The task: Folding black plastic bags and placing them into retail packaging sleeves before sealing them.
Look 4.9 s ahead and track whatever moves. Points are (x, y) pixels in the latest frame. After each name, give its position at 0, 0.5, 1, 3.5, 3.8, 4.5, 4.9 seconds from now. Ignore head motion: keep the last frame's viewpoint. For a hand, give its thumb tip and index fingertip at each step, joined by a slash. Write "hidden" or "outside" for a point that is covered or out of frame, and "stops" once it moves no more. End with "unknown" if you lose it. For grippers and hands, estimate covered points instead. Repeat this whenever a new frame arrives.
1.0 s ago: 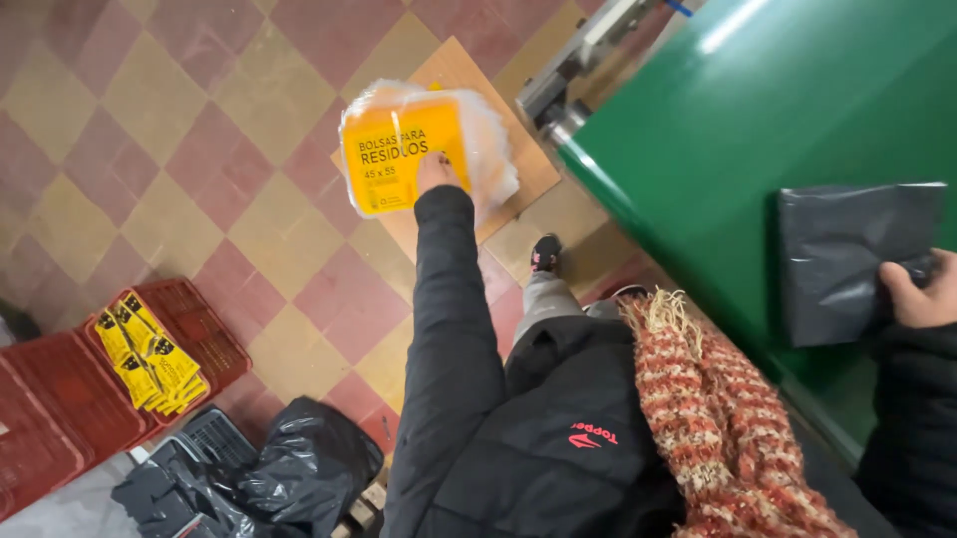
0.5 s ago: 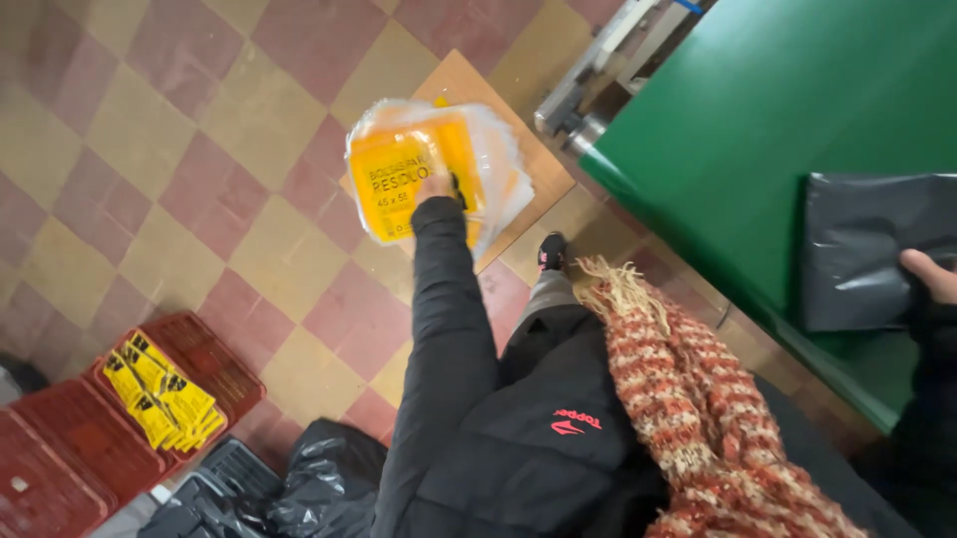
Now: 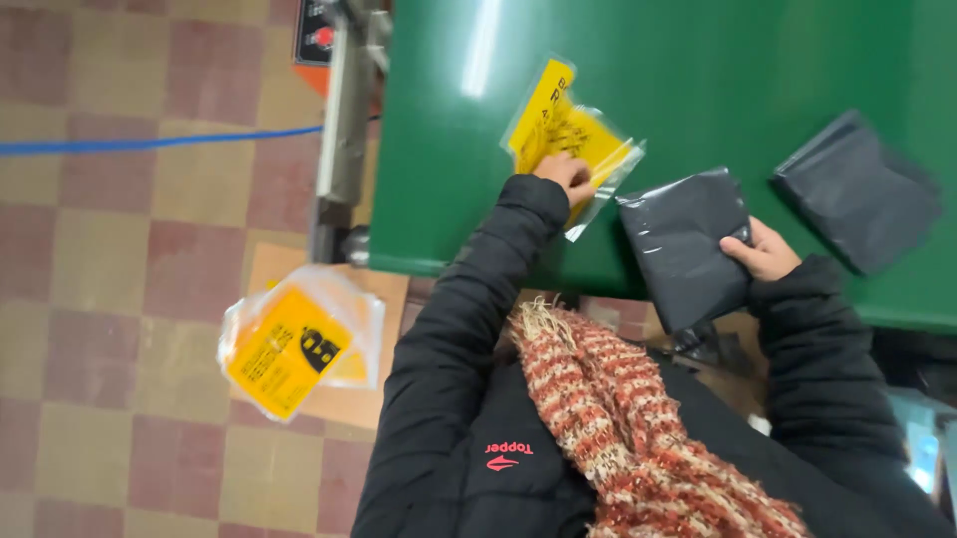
yellow printed packaging sleeve: (568, 142) (555, 134) (538, 126) (512, 195) stops
folded black plastic bags: (688, 247) (663, 244) (598, 245) hidden hidden hidden hidden
yellow printed packaging sleeve: (287, 351) (287, 351) (287, 351) (280, 345) (413, 202) (837, 125) (791, 119)
folded black plastic bags: (857, 191) (857, 191) (857, 191) hidden (850, 183) (839, 197) (824, 240)
left hand: (591, 177)/(587, 173) (587, 188)/(578, 176) (600, 185)/(597, 174) (316, 325)/(311, 316) (439, 228)/(436, 220) (741, 167)/(730, 163) (726, 182)/(724, 175)
right hand: (722, 242)/(714, 219) (696, 239)/(687, 218) (614, 238)/(619, 208) unknown

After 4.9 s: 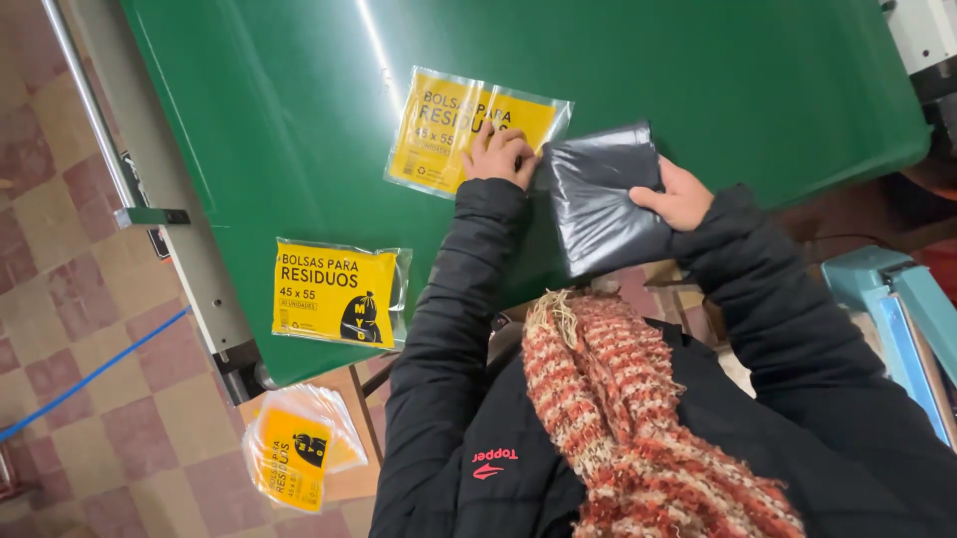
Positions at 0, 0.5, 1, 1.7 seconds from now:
yellow printed packaging sleeve: (476, 134) (469, 124) (474, 112) (487, 194)
folded black plastic bags: (606, 197) (557, 223) (533, 216) (508, 201)
left hand: (533, 165)/(527, 161) (534, 154)/(530, 144) (464, 201)/(450, 202) (472, 230)/(462, 225)
right hand: (633, 195)/(621, 155) (559, 215)/(547, 158) (555, 149)/(557, 152) (567, 119)/(579, 136)

